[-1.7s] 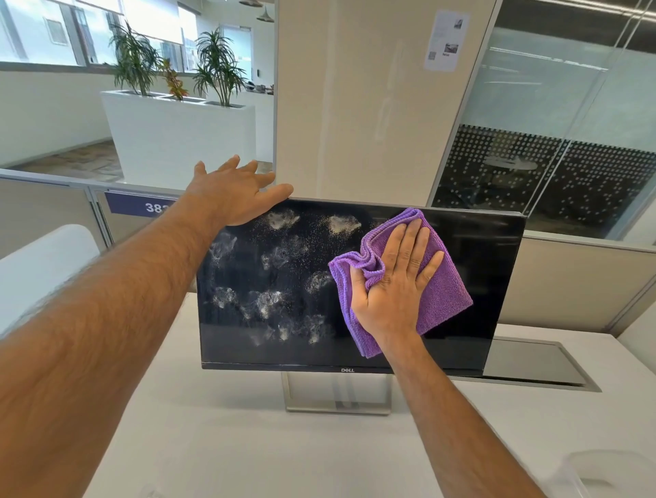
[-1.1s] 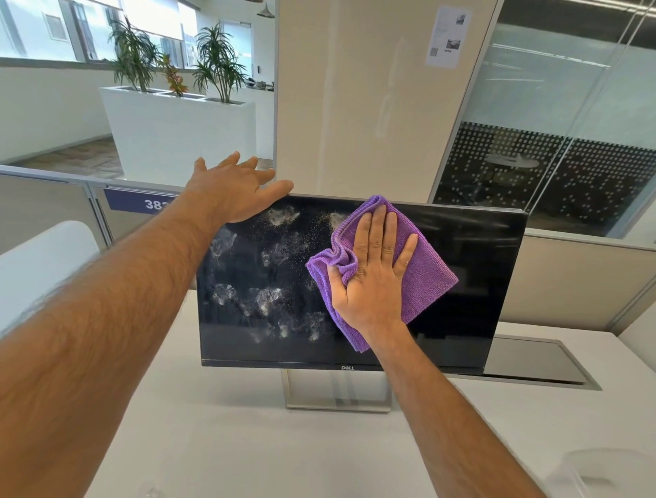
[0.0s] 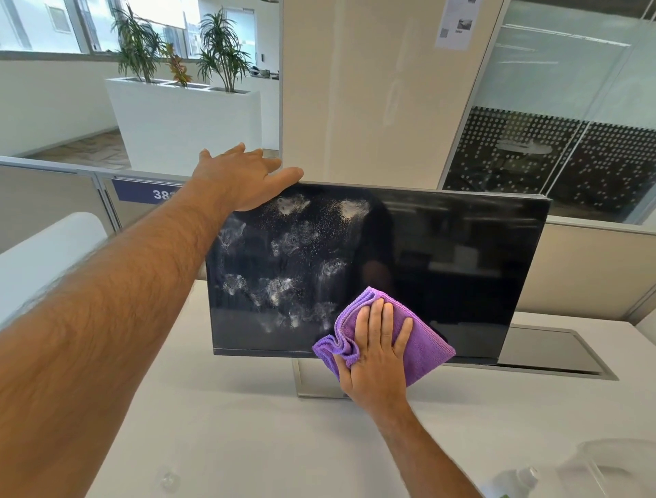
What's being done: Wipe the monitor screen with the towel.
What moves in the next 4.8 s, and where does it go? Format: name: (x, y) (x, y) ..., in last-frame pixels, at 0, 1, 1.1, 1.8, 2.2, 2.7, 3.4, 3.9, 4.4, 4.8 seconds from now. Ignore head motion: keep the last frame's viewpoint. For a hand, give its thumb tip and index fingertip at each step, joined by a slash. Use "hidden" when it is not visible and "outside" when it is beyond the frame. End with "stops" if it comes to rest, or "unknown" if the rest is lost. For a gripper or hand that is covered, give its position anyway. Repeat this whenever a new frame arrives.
purple microfiber towel: (382, 337) (366, 316) (369, 304) (375, 264) (353, 256) (347, 290) (351, 337) (346, 337) (326, 328) (327, 288)
left hand: (299, 172)/(277, 161) (298, 172)/(280, 162) (298, 173)/(280, 161) (298, 172)/(280, 161) (298, 173)/(279, 163) (297, 173)/(278, 162) (291, 170)/(275, 153) (278, 165)/(257, 166) (263, 167)/(257, 176) (264, 167)/(259, 174)
right hand: (340, 351)/(366, 310) (321, 315)/(349, 271) (321, 301)/(353, 256) (320, 255)/(360, 204) (296, 252)/(329, 197) (300, 293)/(318, 243) (310, 352)/(325, 308) (305, 353)/(320, 308) (286, 344)/(296, 293) (279, 289)/(295, 235)

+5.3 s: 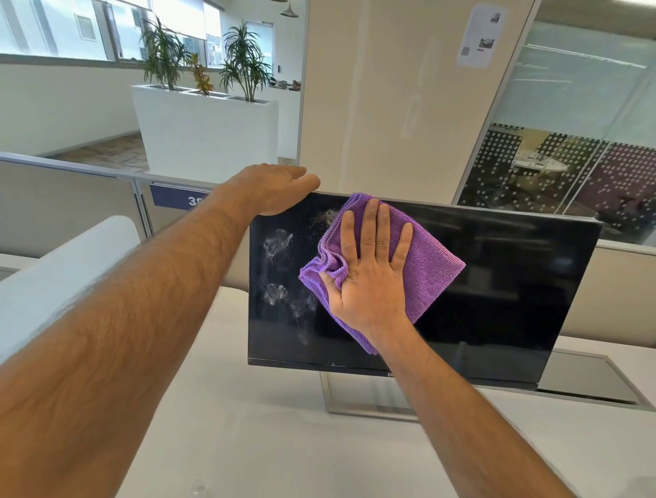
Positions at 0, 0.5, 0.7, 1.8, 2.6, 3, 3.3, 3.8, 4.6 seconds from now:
purple microfiber towel: (380, 271) (352, 265) (349, 277) (348, 345) (331, 297) (341, 268) (334, 262) (313, 254) (301, 335)
left hand: (314, 175)/(305, 178) (309, 170)/(310, 174) (307, 172)/(305, 180) (282, 174)/(287, 164) (286, 172)/(290, 180) (290, 166)/(290, 182) (249, 124)/(287, 165) (221, 119)/(283, 165) (247, 130)/(282, 170)
right hand: (322, 266)/(353, 211) (295, 266)/(317, 209) (296, 281)/(314, 227) (304, 362)/(316, 311) (283, 308)/(292, 253) (286, 269)/(302, 210) (277, 264)/(286, 207) (258, 265)/(257, 209) (254, 354)/(251, 305)

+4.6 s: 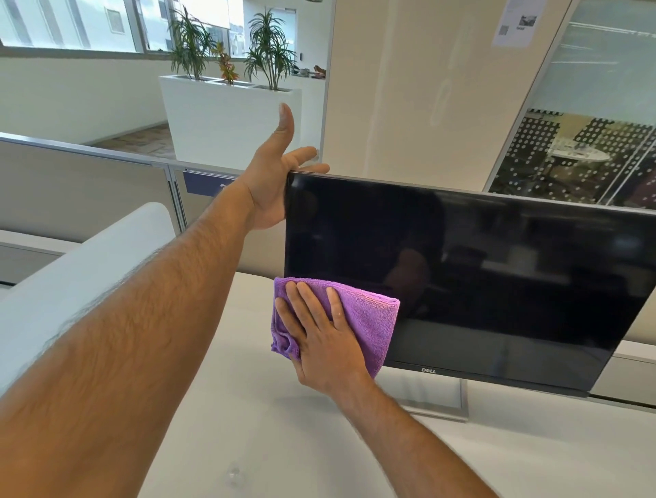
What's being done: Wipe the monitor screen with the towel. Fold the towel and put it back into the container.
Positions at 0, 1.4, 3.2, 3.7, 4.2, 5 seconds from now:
purple microfiber towel: (334, 325) (420, 349) (536, 353) (447, 454) outside outside
left hand: (288, 111)/(319, 155) (311, 152)/(315, 139) (304, 162)/(286, 135) (405, 353)/(413, 356) (367, 433)/(382, 425) (373, 487)/(381, 491)
right hand: (287, 342)/(285, 293) (375, 355)/(398, 312) (598, 336)/(575, 315) unknown

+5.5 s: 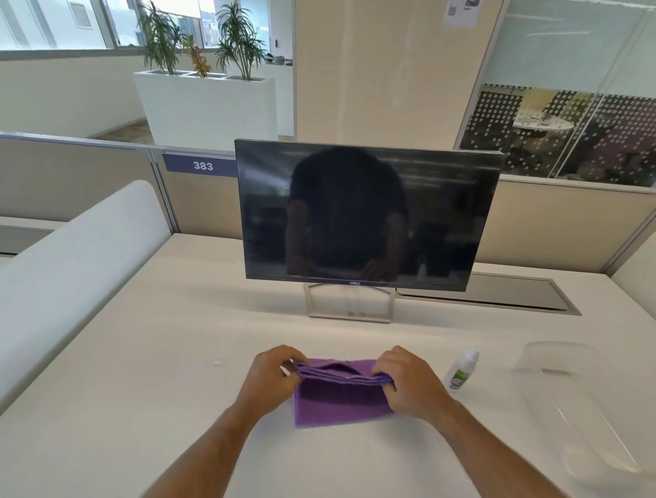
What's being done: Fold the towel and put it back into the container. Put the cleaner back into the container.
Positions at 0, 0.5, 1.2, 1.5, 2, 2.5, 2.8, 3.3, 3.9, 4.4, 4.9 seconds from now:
purple microfiber towel: (343, 389) (344, 396) (352, 400) (368, 350) (506, 323) (599, 399) (594, 420) (608, 420) (598, 417) stops
left hand: (304, 377)/(307, 370) (309, 418)/(311, 416) (314, 389)/(304, 369) (334, 325)/(316, 302) (478, 282)/(479, 275) (560, 343)/(579, 345) (564, 367)/(576, 368) (572, 366)/(585, 348) (430, 315)/(399, 270) (306, 336)/(278, 303) (224, 370)/(232, 362)
right hand: (387, 383)/(376, 381) (376, 393)/(389, 405) (388, 386)/(378, 373) (402, 351)/(396, 341) (544, 348)/(531, 331) (639, 413)/(624, 407) (624, 426)/(622, 417) (597, 363)/(603, 350) (467, 346)/(497, 299) (449, 356)/(483, 329) (447, 370)/(457, 352)

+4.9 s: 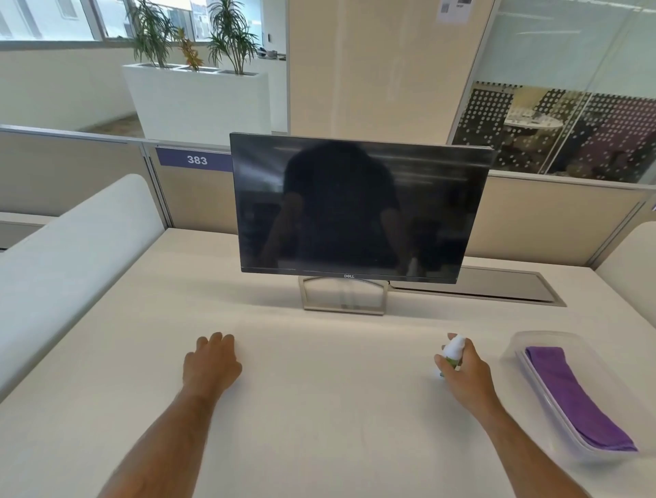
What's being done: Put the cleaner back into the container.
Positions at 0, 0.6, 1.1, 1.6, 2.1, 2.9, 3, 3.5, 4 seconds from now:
small white spray bottle with green label: (451, 355) (430, 350) (391, 352) (371, 356) (374, 350) (422, 357) (438, 355) (536, 330) (551, 345)
small clear bottle cap: hidden hidden (323, 318) (347, 317) (361, 320) (462, 309) (478, 308) (544, 301) (564, 329)
left hand: (220, 361)/(228, 354) (251, 338)/(258, 325) (323, 317)/(328, 309) (343, 313)/(342, 309) (363, 320)/(364, 318) (390, 354)/(374, 327) (394, 364)/(376, 332) (437, 379)/(414, 343) (457, 384)/(430, 343)
right hand: (438, 359)/(447, 341) (419, 351)/(424, 339) (376, 352)/(384, 341) (353, 356)/(363, 348) (357, 352)/(360, 344) (423, 312)/(413, 346) (437, 311)/(427, 344) (541, 294)/(538, 314) (547, 321)/(553, 331)

